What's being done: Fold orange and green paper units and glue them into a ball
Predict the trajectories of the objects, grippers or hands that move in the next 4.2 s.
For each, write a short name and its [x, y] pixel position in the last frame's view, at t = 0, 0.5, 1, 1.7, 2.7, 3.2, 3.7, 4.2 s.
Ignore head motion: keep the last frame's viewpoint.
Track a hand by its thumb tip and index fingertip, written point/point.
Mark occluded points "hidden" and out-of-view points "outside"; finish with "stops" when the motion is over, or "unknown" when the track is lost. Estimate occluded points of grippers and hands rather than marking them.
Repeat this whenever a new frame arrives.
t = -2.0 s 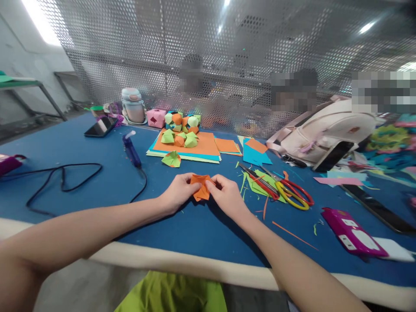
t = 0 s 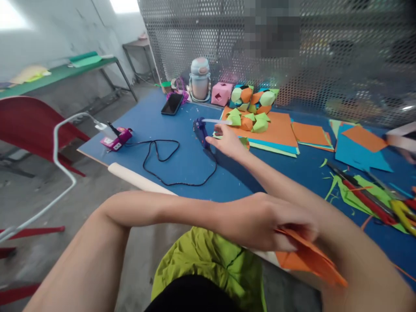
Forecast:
orange folded paper unit: [307, 257] [203, 175] [225, 152] [229, 164] [243, 177] [241, 178] [240, 177] [234, 162]
blue hot glue gun: [200, 130] [224, 125] [283, 165] [260, 179] [277, 172] [273, 172] [272, 172] [279, 174]
left hand: [291, 243]/[294, 248] [204, 171]/[202, 167] [228, 150]/[225, 147] [228, 161]/[223, 160] [245, 178]/[242, 172] [249, 175]/[240, 174] [245, 174]/[238, 171] [238, 159]/[229, 158]
right hand: [207, 139]/[212, 130] [222, 138]/[220, 133] [270, 170]/[268, 168] [254, 183]/[253, 180] [254, 173]/[258, 174] [253, 172]/[257, 174] [252, 173]/[256, 174] [258, 175]/[262, 173]

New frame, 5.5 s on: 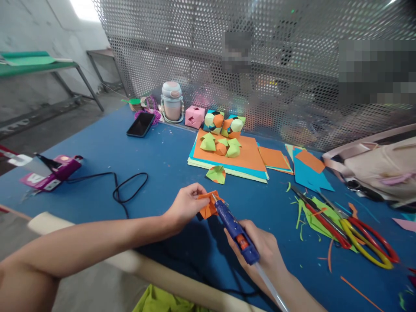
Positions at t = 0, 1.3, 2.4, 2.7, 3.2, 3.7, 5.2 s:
blue hot glue gun: [237, 231] [262, 212] [239, 228] [235, 231] [238, 229] [237, 229] [253, 199]
right hand: [233, 236]/[233, 235] [245, 212]/[246, 215] [234, 234]/[234, 232] [233, 235]/[230, 232] [235, 233]/[234, 232] [235, 234]/[233, 231] [262, 245]/[270, 256]

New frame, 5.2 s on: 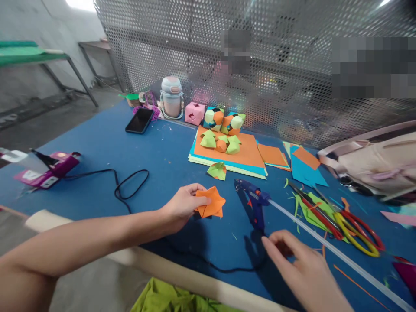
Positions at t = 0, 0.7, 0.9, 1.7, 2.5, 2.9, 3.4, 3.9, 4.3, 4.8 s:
orange folded paper unit: [210, 202] [215, 215] [217, 215] [217, 218] [213, 224] [220, 219] [219, 211] [217, 211] [216, 216] [216, 214]
left hand: [215, 201]/[206, 196] [219, 209]/[215, 208] [217, 206]/[216, 209] [219, 211]/[218, 211] [214, 212]/[216, 219] [213, 210]/[211, 215] [215, 212]/[217, 200] [218, 204]/[215, 207] [218, 210]/[217, 212] [220, 210]/[217, 212]
right hand: [264, 237]/[271, 248] [224, 207]/[223, 211] [225, 207]/[223, 208] [230, 215]/[215, 212] [223, 215]/[218, 222] [224, 215]/[219, 205] [228, 210]/[219, 206] [225, 210]/[221, 210] [223, 211]/[222, 219] [226, 209]/[221, 216]

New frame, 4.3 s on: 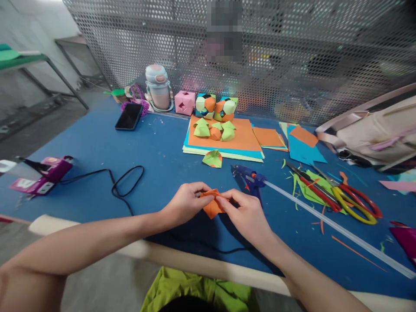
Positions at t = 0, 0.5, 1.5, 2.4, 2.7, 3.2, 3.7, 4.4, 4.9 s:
left hand: [215, 197]/[214, 199] [216, 196]/[213, 199] [213, 192]/[214, 198] [214, 196]/[212, 201] [214, 195]/[215, 199] [212, 195]/[212, 200] [211, 196]/[214, 200] [214, 199]/[214, 204] [211, 191]/[212, 186]
right hand: [219, 197]/[219, 205] [222, 195]/[217, 202] [223, 193]/[215, 196] [221, 195]/[213, 198] [221, 195]/[215, 198] [221, 196]/[213, 200] [222, 196]/[217, 200] [221, 198]/[219, 204] [222, 194]/[220, 196]

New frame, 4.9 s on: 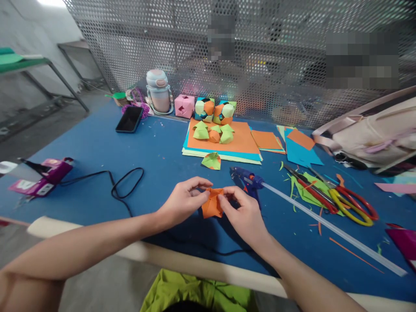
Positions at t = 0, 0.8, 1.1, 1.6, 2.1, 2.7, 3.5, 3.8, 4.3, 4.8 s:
orange folded paper unit: [212, 202] [207, 195] [206, 193] stops
blue hot glue gun: [248, 179] [248, 179] [248, 179] [253, 185] [224, 207] stops
left hand: [211, 193]/[212, 187] [209, 191]/[206, 188] [206, 190]/[205, 188] [204, 188]/[203, 186] [204, 188]/[205, 187] [203, 189]/[204, 189] stops
right hand: [221, 196]/[219, 197] [227, 209]/[223, 197] [253, 203]/[263, 201] [248, 196]/[244, 200] [228, 212]/[226, 210] [231, 212]/[228, 211] stops

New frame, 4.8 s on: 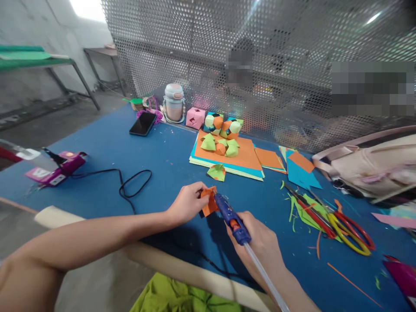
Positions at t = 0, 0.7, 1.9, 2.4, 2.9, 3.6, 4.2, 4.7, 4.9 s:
orange folded paper unit: [209, 200] [209, 200] [210, 200] [214, 206] [215, 213] [218, 212] [215, 215] [215, 219] [214, 222]
blue hot glue gun: [233, 219] [236, 218] [255, 199] stops
left hand: [209, 197]/[209, 199] [209, 197]/[209, 198] [210, 198]/[208, 196] [215, 205]/[211, 202] [215, 209]/[217, 208] [216, 201]/[214, 202] [217, 201]/[213, 204] [217, 207]/[216, 212] [216, 208]/[217, 214]
right hand: [236, 224]/[233, 224] [237, 223]/[236, 224] [248, 201]/[247, 201] [260, 237]/[265, 248] [220, 205]/[221, 214] [221, 206]/[223, 213] [226, 208]/[217, 207] [228, 202]/[225, 211] [221, 206]/[219, 212]

